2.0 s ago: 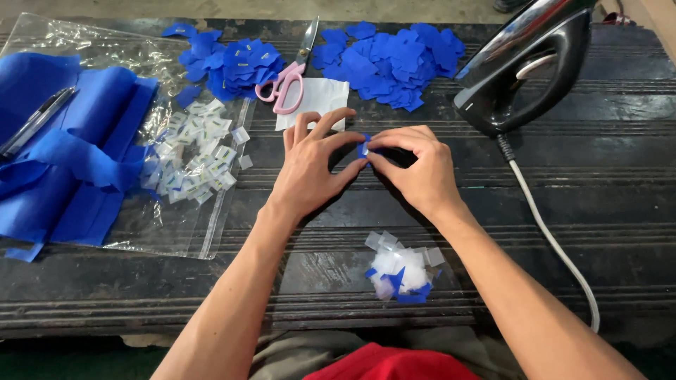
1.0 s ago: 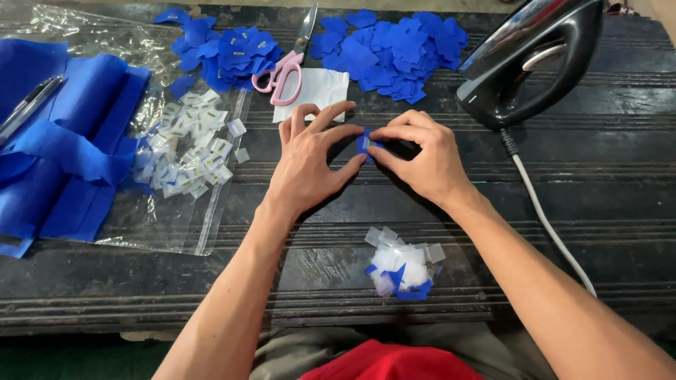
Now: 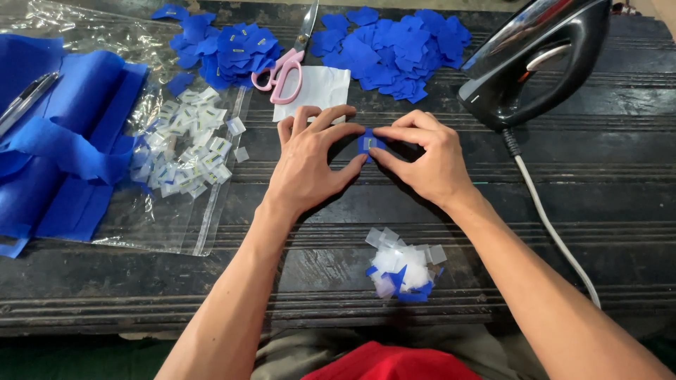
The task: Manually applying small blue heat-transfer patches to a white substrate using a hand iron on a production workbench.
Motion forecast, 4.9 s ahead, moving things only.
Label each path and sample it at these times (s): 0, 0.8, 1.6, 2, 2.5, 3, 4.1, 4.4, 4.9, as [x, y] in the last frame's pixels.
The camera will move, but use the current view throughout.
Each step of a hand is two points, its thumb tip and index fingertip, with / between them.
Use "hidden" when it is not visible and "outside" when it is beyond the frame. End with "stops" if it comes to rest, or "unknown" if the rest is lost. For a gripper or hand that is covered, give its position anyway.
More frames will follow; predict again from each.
left hand: [362, 160]/[361, 134] [362, 159]/[361, 135] [361, 159]/[360, 135] [361, 159]/[361, 134] [362, 160]/[360, 134] [361, 160]/[360, 135] [332, 137]/[327, 104] [327, 132]/[327, 113] [318, 130]/[325, 108]

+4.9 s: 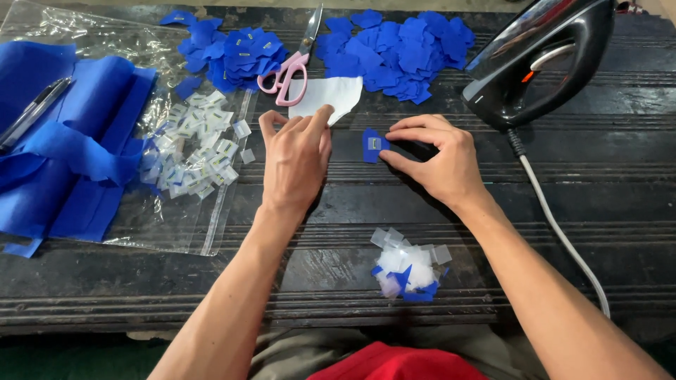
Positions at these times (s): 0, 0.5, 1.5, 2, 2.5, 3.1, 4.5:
black clothes iron: [539, 61] [539, 61] [539, 61] [539, 61] [546, 53] [455, 83] [469, 141]
white pressing cloth: [324, 101] [381, 125] [377, 144] stops
small blue fabric patch: [373, 145] [386, 152] hidden hidden hidden hidden hidden
left hand: [323, 132]/[329, 110] [374, 160]/[382, 142] [391, 165]/[357, 130] [388, 167]/[357, 130] [388, 164]/[360, 131] [387, 164]/[359, 130] [394, 172]/[357, 128]
right hand: [381, 151]/[387, 137] [423, 113]/[412, 136] [405, 138]/[409, 134] [421, 131]/[420, 116] [567, 71]/[579, 78] [482, 51]/[497, 44] [439, 134]/[467, 110]

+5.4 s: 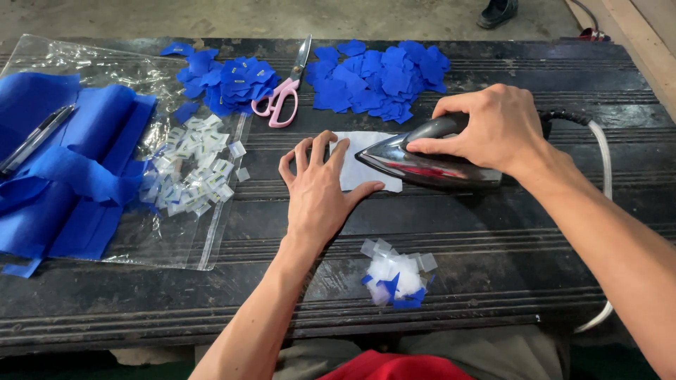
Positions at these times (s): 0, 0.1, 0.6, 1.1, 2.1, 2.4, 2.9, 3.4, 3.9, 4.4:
black clothes iron: [446, 155] [446, 158] [448, 157] [455, 148] [513, 74] [511, 72] [508, 82] stops
left hand: [382, 186]/[345, 144] [382, 186]/[344, 144] [381, 187]/[345, 144] [383, 185]/[347, 146] [378, 179]/[346, 147] [377, 177]/[349, 143] [373, 196]/[362, 159] [371, 190]/[361, 170] [362, 175]/[359, 174] [367, 177]/[361, 177]
right hand: [416, 149]/[440, 130] [421, 153]/[443, 130] [422, 151]/[445, 130] [425, 132]/[453, 118] [559, 59]/[546, 84] [559, 64]/[577, 86] [406, 156]/[401, 143] [404, 156]/[398, 151] [420, 150]/[416, 147] [416, 149]/[414, 145]

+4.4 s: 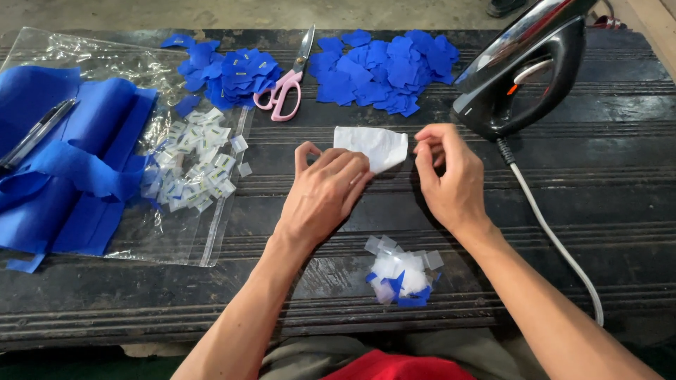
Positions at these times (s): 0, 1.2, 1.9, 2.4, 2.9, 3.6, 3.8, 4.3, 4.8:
white pressing cloth: [370, 149] [315, 119] stops
left hand: [371, 173]/[365, 173] [347, 147]/[318, 139] [363, 173]/[360, 152] stops
right hand: [423, 144]/[420, 140] [392, 168]/[384, 164] [373, 167]/[374, 154] [374, 166]/[375, 156] [376, 165]/[377, 159] [377, 161]/[377, 158] stops

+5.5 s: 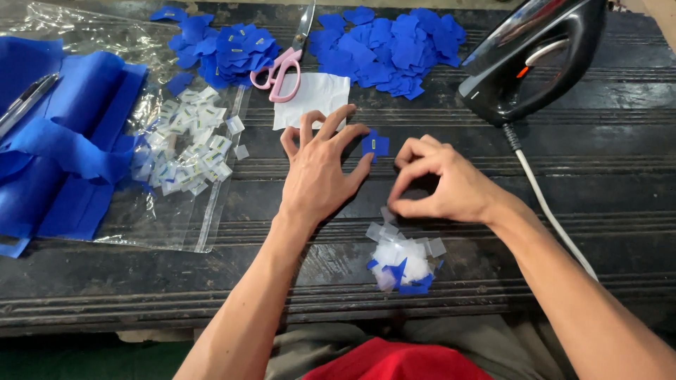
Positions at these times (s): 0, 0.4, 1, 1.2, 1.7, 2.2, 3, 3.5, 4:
black clothes iron: [532, 58] [532, 58] [532, 58] [532, 58] [532, 58] [532, 58] [532, 58] [532, 58] [527, 40]
white pressing cloth: [312, 100] [312, 100] [312, 100] [312, 100] [312, 100] [321, 109] [372, 137] stops
left hand: [368, 159]/[365, 134] [368, 160]/[365, 135] [368, 159]/[366, 136] [367, 158]/[366, 138] [357, 140]/[354, 113] [331, 137]/[334, 115] [373, 152]/[353, 128] [376, 152]/[361, 129] [380, 158]/[356, 127]
right hand: [394, 209]/[397, 201] [392, 155]/[385, 147] [386, 144]/[381, 129] [380, 142]/[379, 132] [379, 142]/[379, 135] [380, 143]/[380, 139] [403, 131]/[411, 146] [558, 79]/[586, 97] [562, 38]/[576, 39]

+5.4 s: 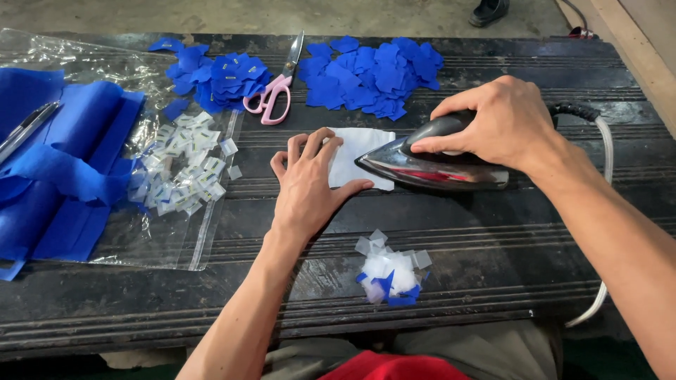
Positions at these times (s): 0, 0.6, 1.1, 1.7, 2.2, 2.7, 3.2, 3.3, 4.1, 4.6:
black clothes iron: [446, 156] [462, 106] [493, 67] [492, 73] stops
white pressing cloth: [360, 157] [360, 158] [360, 157] [359, 157] [355, 149] [346, 133] [317, 127] [312, 126] [300, 121] [300, 121]
left hand: [372, 183]/[342, 146] [372, 183]/[341, 146] [371, 180]/[340, 146] [375, 191]/[359, 162] [356, 170]/[353, 170] [333, 149]/[333, 150] [343, 147]/[317, 140] [341, 147]/[313, 139] [354, 165]/[347, 156] [257, 82]/[221, 61]
right hand: [419, 148]/[440, 121] [466, 65]/[485, 66] [544, 34]/[541, 47] [538, 54]/[527, 73] [444, 130]/[445, 125] [371, 174]/[362, 162] [372, 175]/[367, 169] [371, 175]/[367, 169] [379, 164]/[370, 155] [379, 166]/[372, 157]

